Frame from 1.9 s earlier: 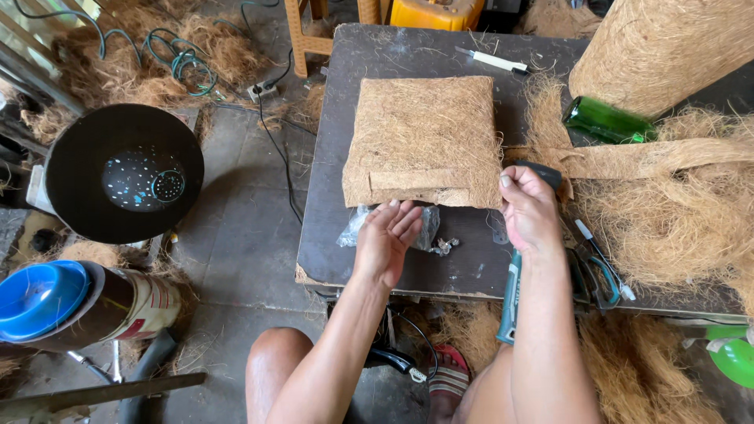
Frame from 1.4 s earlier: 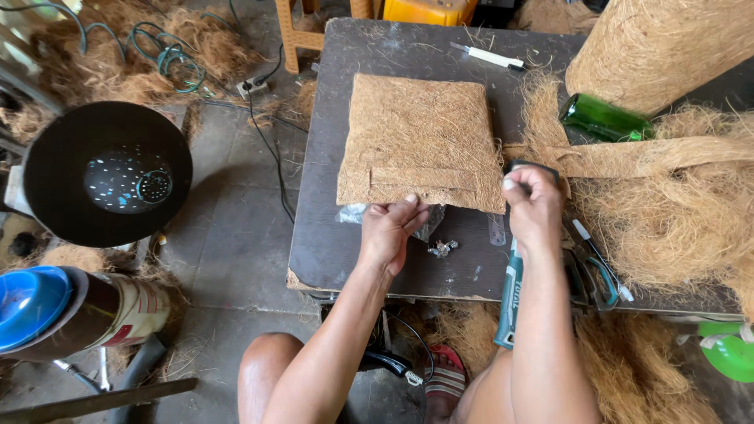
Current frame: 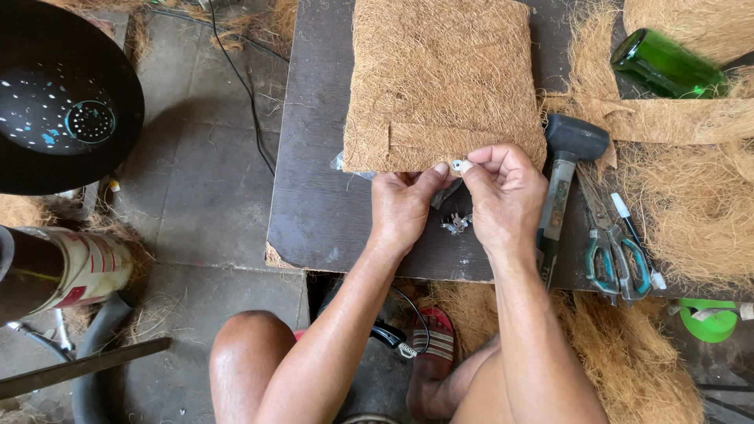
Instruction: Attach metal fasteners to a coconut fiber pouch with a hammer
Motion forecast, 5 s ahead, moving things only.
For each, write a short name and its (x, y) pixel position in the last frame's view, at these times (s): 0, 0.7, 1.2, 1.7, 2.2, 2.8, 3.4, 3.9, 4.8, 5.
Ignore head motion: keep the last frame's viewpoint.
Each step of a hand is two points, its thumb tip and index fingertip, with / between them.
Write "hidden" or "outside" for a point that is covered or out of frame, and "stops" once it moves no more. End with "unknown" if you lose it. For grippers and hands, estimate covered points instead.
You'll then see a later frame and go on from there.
left hand: (451, 162)/(455, 172) (446, 176)/(443, 180) (449, 175)/(445, 183) (448, 177)/(444, 182) (450, 169)/(449, 176) (455, 163)/(453, 175) (446, 173)/(445, 175) (454, 170)/(455, 175) stops
right hand: (467, 163)/(470, 154) (468, 168)/(462, 154) (468, 169)/(460, 157) (470, 171)/(460, 160) (468, 165)/(461, 161) (467, 168)/(463, 164) (466, 165)/(461, 163) (468, 166)/(459, 162) (464, 173)/(460, 172) (468, 173)/(462, 172)

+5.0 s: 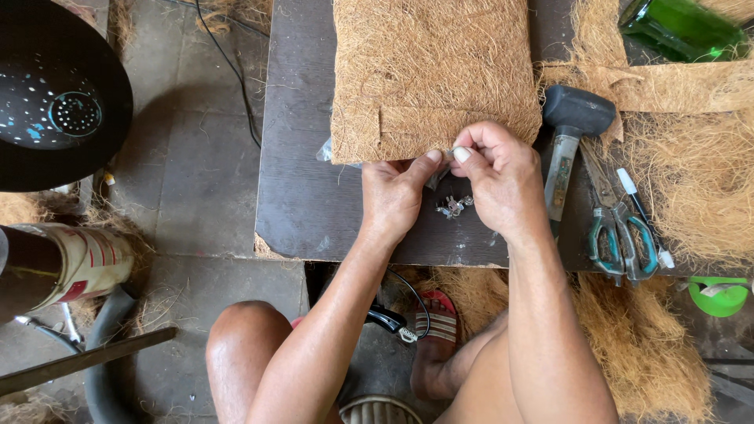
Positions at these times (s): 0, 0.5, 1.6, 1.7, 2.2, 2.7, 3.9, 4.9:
left hand: (445, 150)/(448, 155) (445, 144)/(447, 155) (447, 140)/(441, 162) (448, 141)/(442, 161) (440, 150)/(439, 157) (438, 153)/(437, 165) (437, 148)/(435, 153) (444, 153)/(436, 145)
right hand: (462, 153)/(455, 152) (463, 147)/(459, 150) (467, 152)/(456, 144) (465, 153)/(455, 145) (463, 153)/(453, 144) (460, 153)/(454, 147) (490, 148)/(487, 135) (462, 153)/(458, 153)

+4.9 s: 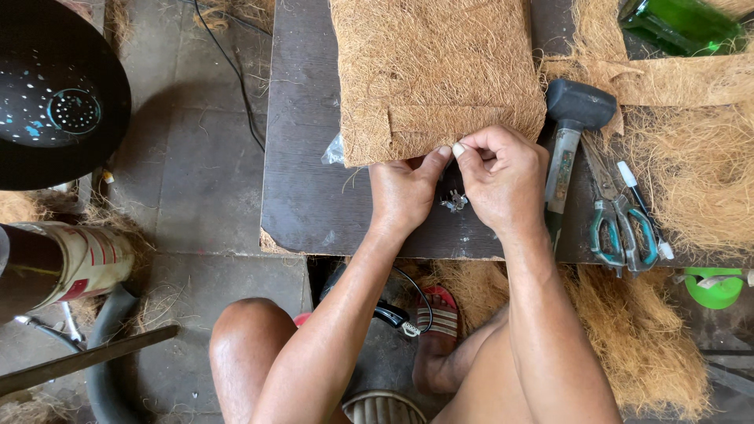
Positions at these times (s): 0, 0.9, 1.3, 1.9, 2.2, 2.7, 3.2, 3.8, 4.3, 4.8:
coconut fiber pouch: (436, 66) (430, 56) (429, 54) (432, 61) (431, 64) (433, 65) (433, 68) (431, 70) (431, 59) (438, 50)
small metal snap fastener: hidden (496, 174) (480, 163) (453, 146) (454, 143) (455, 143) (455, 143) (455, 145) (446, 148) (440, 133)
left hand: (448, 147)/(440, 139) (438, 141)/(441, 148) (438, 142)/(438, 144) (441, 142)/(442, 148) (446, 137)/(443, 138) (446, 134)/(445, 148) (451, 133)/(445, 157) (448, 146)/(441, 135) (443, 155)/(437, 148) (446, 126)/(441, 131)
right hand: (466, 146)/(462, 147) (507, 178)/(502, 164) (504, 180)/(497, 179) (465, 143)/(462, 130) (462, 140)/(460, 131) (465, 140)/(464, 133) (465, 143)/(458, 136) (469, 145)/(464, 135) (461, 151)/(475, 150) (444, 150)/(450, 138)

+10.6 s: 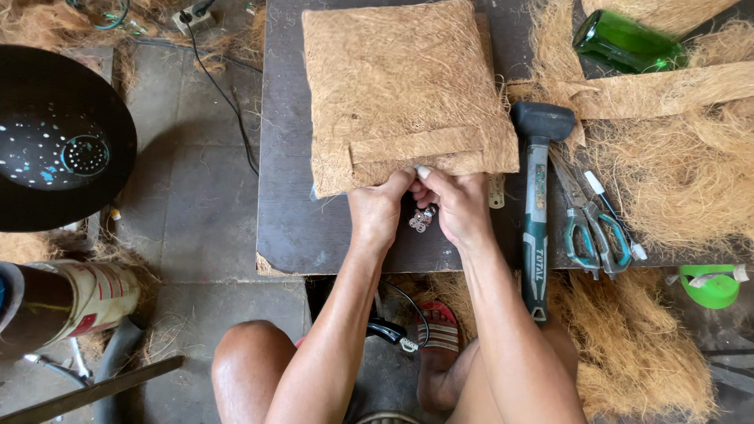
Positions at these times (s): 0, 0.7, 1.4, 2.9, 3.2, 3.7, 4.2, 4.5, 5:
coconut fiber pouch: (408, 95) (409, 96) (409, 97) (410, 95) (410, 91) (394, 81) (388, 56) (353, 66) (348, 102)
small metal snap fastener: hidden hidden hidden hidden (418, 162) (393, 145) (390, 104) (353, 121) (343, 177)
rubber mallet with teal handle: (536, 190) (536, 190) (536, 190) (536, 190) (536, 190) (536, 190) (536, 190) (536, 190) (540, 205)
small clear plastic bag: (317, 191) (317, 191) (317, 191) (317, 191) (317, 191) (317, 191) (369, 169) (434, 155) (451, 200)
left hand: (414, 166)/(420, 174) (412, 161)/(414, 170) (419, 163)/(420, 170) (417, 166)/(423, 177) (407, 168)/(413, 179) (359, 130)/(366, 150) (348, 92)/(361, 104) (314, 108)/(330, 122) (315, 169)/(316, 178)
right hand: (419, 170)/(415, 175) (417, 173)/(415, 171) (419, 169)/(417, 171) (418, 169)/(413, 174) (425, 161)/(414, 168) (513, 183)/(520, 172) (383, 203)/(383, 172) (456, 187)/(462, 169) (518, 220)/(551, 154)

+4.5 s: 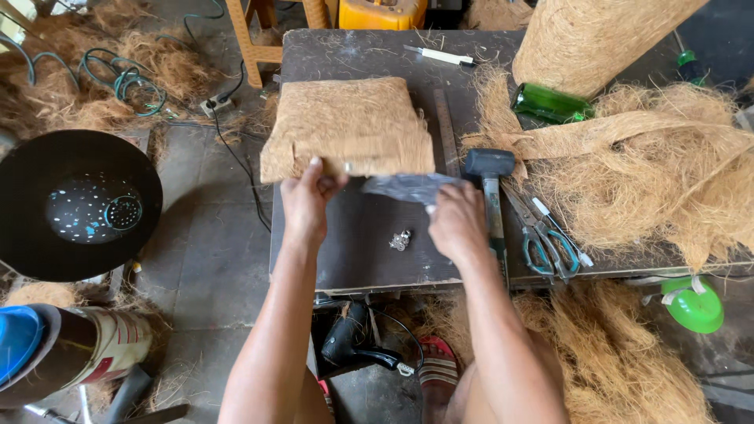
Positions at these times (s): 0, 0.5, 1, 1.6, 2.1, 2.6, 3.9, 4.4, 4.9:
coconut fiber pouch: (346, 128) (343, 154) (340, 166) (336, 163) (336, 167) (335, 174) (358, 151) (345, 138) (347, 180)
small metal snap fastener: (348, 167) (342, 211) (336, 224) hidden hidden (327, 228) hidden hidden hidden
rubber mallet with teal handle: (492, 214) (487, 218) (414, 218) (353, 247) (357, 244) (394, 213) (482, 198) stops
small clear plastic bag: (410, 188) (425, 220) stops
left hand: (318, 159)/(330, 169) (319, 205)/(319, 213) (318, 224)/(289, 211) (314, 225)/(289, 208) (314, 224)/(288, 208) (306, 222)/(282, 208) (362, 208)/(338, 180) (337, 152)/(334, 156) (315, 173)/(218, 133)
right hand: (431, 215)/(436, 201) (481, 236)/(501, 184) (435, 216)/(423, 183) (396, 244)/(366, 226) (398, 246)/(373, 226) (422, 209)/(420, 186) (418, 157)/(410, 153) (397, 101)/(388, 100) (384, 148)/(361, 140)

